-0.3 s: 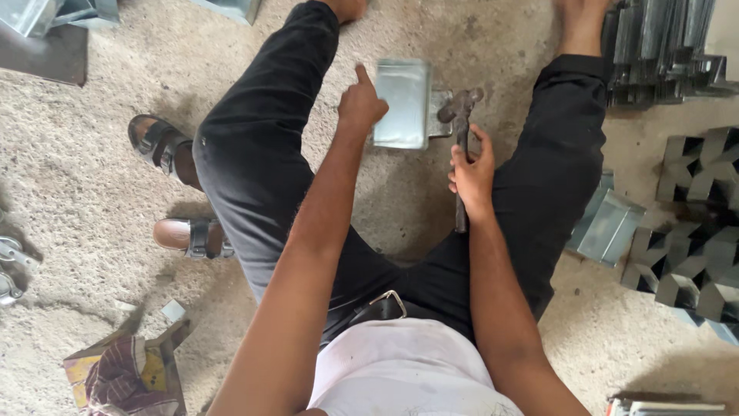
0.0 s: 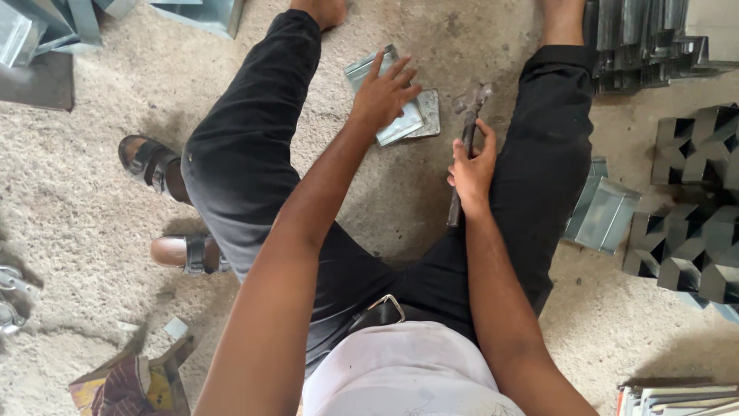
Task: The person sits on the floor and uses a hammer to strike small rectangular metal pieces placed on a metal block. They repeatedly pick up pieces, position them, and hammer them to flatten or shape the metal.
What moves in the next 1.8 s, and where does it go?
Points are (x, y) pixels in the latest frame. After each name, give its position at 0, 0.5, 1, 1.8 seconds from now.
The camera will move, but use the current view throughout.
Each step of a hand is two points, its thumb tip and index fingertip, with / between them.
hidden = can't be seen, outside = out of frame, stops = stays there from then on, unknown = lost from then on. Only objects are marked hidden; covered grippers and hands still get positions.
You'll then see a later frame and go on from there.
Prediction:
ball-peen hammer: (466, 139) (446, 133) (437, 128) (454, 136)
rectangular sheet metal piece: (385, 96) (391, 106) (393, 108) (383, 99)
left hand: (397, 113)/(419, 86) (366, 94)/(369, 62) (369, 89)/(374, 60) (410, 133)/(408, 104)
right hand: (455, 143)/(476, 123) (437, 140)/(459, 111) (428, 135)/(448, 107) (445, 138)/(461, 122)

